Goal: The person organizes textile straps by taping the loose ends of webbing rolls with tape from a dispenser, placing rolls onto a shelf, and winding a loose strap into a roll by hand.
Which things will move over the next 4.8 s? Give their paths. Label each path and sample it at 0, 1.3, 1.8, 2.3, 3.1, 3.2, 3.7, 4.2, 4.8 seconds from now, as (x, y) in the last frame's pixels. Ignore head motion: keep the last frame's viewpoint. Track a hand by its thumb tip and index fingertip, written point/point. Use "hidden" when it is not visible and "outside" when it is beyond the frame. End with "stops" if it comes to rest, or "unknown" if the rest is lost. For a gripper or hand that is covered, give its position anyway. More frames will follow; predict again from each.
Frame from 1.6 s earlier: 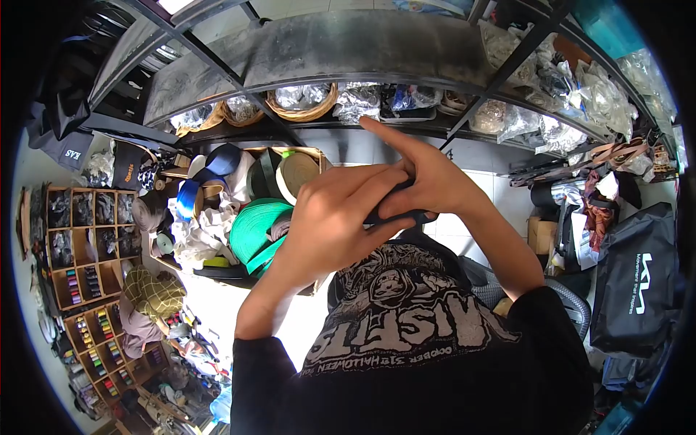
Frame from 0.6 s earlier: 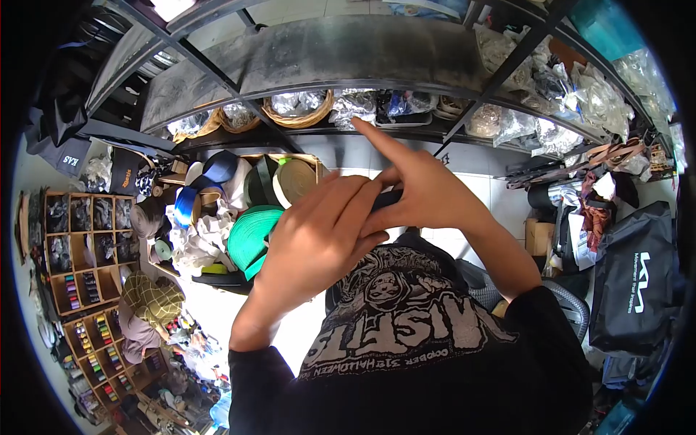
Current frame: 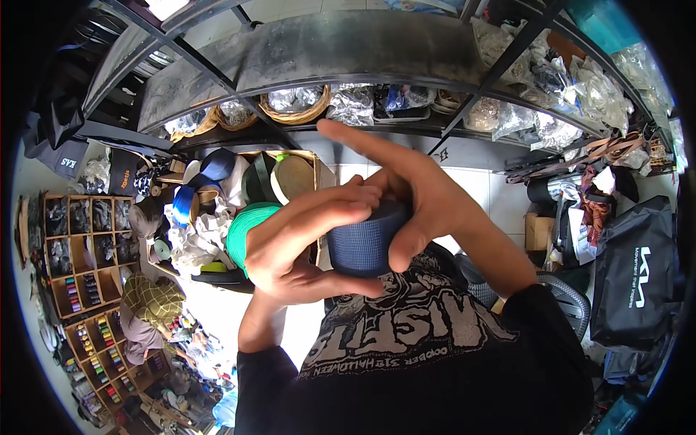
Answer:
navy blue webbing roll: (364, 240) (358, 236) (370, 214) (350, 244) (349, 227) (359, 220) (353, 222) (348, 208) (340, 191)
left hand: (383, 288)/(366, 201) (384, 256)/(381, 202) (379, 247)/(369, 196) (362, 300)/(346, 210) (382, 267)/(365, 194) (381, 255)/(372, 197) (376, 272)/(362, 191) (371, 240)/(358, 181) (363, 221)/(352, 159)
right hand: (393, 283)/(332, 130) (372, 255)/(351, 133) (360, 238)/(345, 128) (372, 273)/(342, 132) (355, 249)/(343, 128) (349, 245)/(342, 127) (369, 238)/(348, 144) (361, 227)/(347, 130) (353, 205)/(342, 117)

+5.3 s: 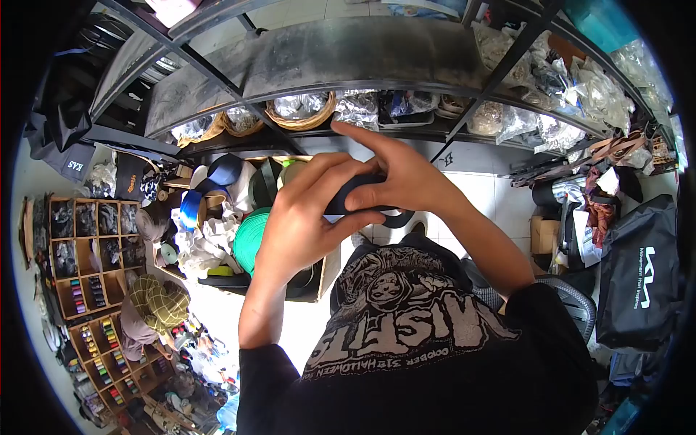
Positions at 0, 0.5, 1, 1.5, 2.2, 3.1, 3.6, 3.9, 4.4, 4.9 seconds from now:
navy blue webbing roll: (348, 194) (344, 192) (342, 172) (333, 179) (325, 185) (150, 202) (146, 209) (211, 168) (319, 127) (363, 152)
left hand: (371, 222)/(362, 169) (368, 230)/(351, 159) (357, 189)/(342, 139) (356, 212)/(335, 147) (344, 201)/(327, 155) (98, 238)/(113, 187) (107, 233)/(119, 187) (157, 198)/(163, 144) (261, 118)/(298, 92) (321, 126)/(341, 115)
right hand: (343, 208)/(338, 126) (360, 204)/(338, 125) (353, 169)/(338, 124) (349, 184)/(336, 127) (337, 183)/(328, 132) (270, 203)/(270, 194) (303, 114)/(294, 110) (430, 185)/(413, 158) (320, 174)/(344, 73) (380, 182)/(349, 104)

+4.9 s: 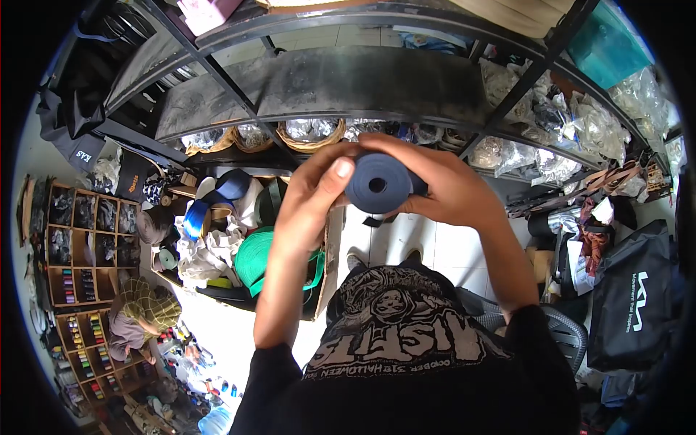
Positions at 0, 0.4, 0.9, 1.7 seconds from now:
navy blue webbing roll: (377, 184) (362, 186) (355, 145) (365, 185)
left hand: (345, 159)/(359, 148) (367, 153)/(369, 150) (314, 132)/(355, 124) (360, 152)/(369, 152)
right hand: (389, 212)/(368, 140) (415, 184)/(368, 144) (363, 178)/(388, 114) (381, 209)/(369, 141)

